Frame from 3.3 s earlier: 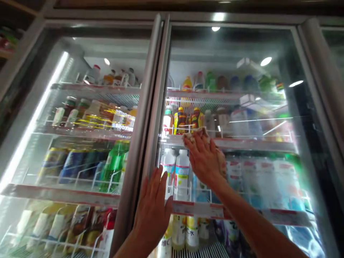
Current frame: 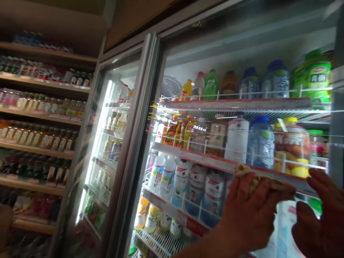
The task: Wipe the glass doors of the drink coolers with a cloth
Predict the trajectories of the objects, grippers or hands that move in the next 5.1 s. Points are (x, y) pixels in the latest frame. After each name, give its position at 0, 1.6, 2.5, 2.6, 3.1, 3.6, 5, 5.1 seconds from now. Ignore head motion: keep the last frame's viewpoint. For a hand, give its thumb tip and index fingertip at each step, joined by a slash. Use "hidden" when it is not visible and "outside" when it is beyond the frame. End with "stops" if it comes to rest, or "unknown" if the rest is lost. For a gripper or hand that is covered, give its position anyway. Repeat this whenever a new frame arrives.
beige patterned cloth: (258, 185) (239, 183) (223, 165) (210, 155) (172, 144) (185, 139) (178, 126) (213, 148)
left hand: (261, 206)/(265, 186) (247, 199)/(256, 185) (230, 177)/(234, 163) (215, 169)/(218, 156) (174, 152)/(176, 141) (187, 147)/(191, 136) (183, 132)/(182, 120) (208, 155)/(212, 141)
right hand: (294, 204)/(311, 180) (294, 212)/(316, 193) (253, 183)/(256, 164) (247, 180)/(248, 162) (244, 184)/(244, 166) (248, 187)/(248, 168) (249, 184)/(249, 170) (251, 185)/(252, 169)

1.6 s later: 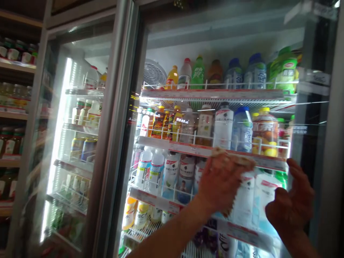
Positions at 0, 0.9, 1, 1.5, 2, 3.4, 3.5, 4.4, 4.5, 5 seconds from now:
beige patterned cloth: (230, 168) (216, 153) (203, 145) (162, 137) (176, 130) (168, 117) (206, 138) (137, 149) (157, 157) (147, 164)
left hand: (238, 182)/(245, 168) (222, 163)/(226, 151) (208, 158)/(212, 145) (165, 145)/(166, 133) (179, 139)/(182, 127) (174, 123)/(172, 110) (201, 145)/(204, 131) (146, 157)/(143, 143) (161, 168)/(162, 155) (149, 175)/(149, 162)
right hand: (275, 186)/(293, 168) (242, 166)/(246, 149) (237, 164)/(239, 148) (235, 168)/(236, 152) (238, 170)/(239, 154) (239, 168)/(239, 155) (240, 168)/(242, 154) (240, 171)/(239, 159) stops

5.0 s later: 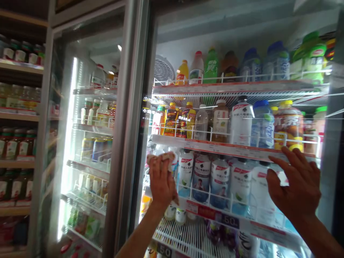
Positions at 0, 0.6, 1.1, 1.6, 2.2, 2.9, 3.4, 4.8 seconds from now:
beige patterned cloth: (166, 162) (195, 177) (207, 169) (228, 178) (269, 181) (297, 144) (303, 138) (285, 125)
left hand: (168, 173)/(168, 160) (198, 191)/(203, 178) (208, 181)/(213, 168) (195, 193)/(191, 174) (196, 191)/(192, 174) (193, 193)/(192, 177) (188, 179)/(182, 163) (186, 182)/(182, 166)
right hand: (268, 168)/(268, 157) (269, 169)/(267, 162) (270, 173)/(268, 160) (215, 191)/(209, 177) (261, 188)/(250, 172) (267, 149)/(278, 128) (274, 138)/(292, 116) (259, 129)/(267, 109)

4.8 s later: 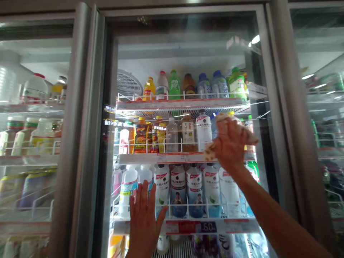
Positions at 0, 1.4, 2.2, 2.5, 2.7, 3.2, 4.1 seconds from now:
beige patterned cloth: (230, 135) (253, 179) (197, 186) (176, 178) (175, 183) (173, 191) (187, 199)
left hand: (161, 204)/(155, 188) (171, 192)/(166, 174) (160, 198)/(159, 180) (147, 199)/(140, 182) (141, 203)/(134, 185) (130, 206)/(122, 188) (136, 204)/(125, 187)
right hand: (215, 139)/(217, 123) (236, 181)/(243, 166) (189, 195)/(181, 180) (164, 191)/(157, 175) (166, 195)/(157, 181) (163, 204)/(155, 191) (183, 208)/(170, 195)

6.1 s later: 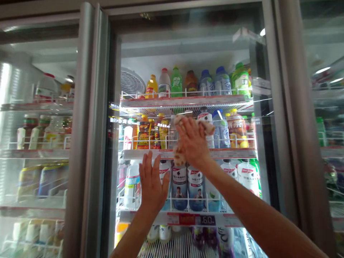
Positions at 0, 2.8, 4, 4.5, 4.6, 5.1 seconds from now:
beige patterned cloth: (191, 129) (138, 152) (128, 135) (124, 155) (146, 142) (173, 126)
left hand: (167, 171)/(161, 154) (143, 163)/(144, 150) (135, 146)/(131, 132) (133, 159)/(128, 145) (145, 152)/(144, 137) (177, 140)/(172, 122)

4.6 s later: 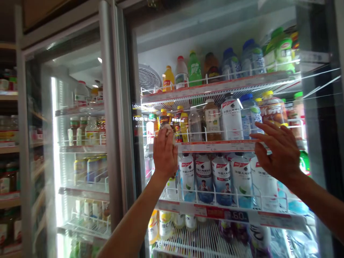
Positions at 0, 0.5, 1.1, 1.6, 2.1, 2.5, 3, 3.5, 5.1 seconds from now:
beige patterned cloth: (169, 135) (197, 116) (274, 78) (205, 96) (167, 111) (165, 80) (145, 110) (188, 114) (333, 209)
left hand: (169, 144)/(167, 130) (202, 131)/(196, 111) (166, 145)/(155, 129) unknown
right hand: (256, 144)/(249, 137) (224, 144)/(218, 127) (259, 97)/(263, 78) (216, 111)/(206, 96) (181, 119)/(169, 108) (173, 100)/(163, 87) (157, 123)/(142, 115) (198, 137)/(185, 125) (320, 220)/(327, 205)

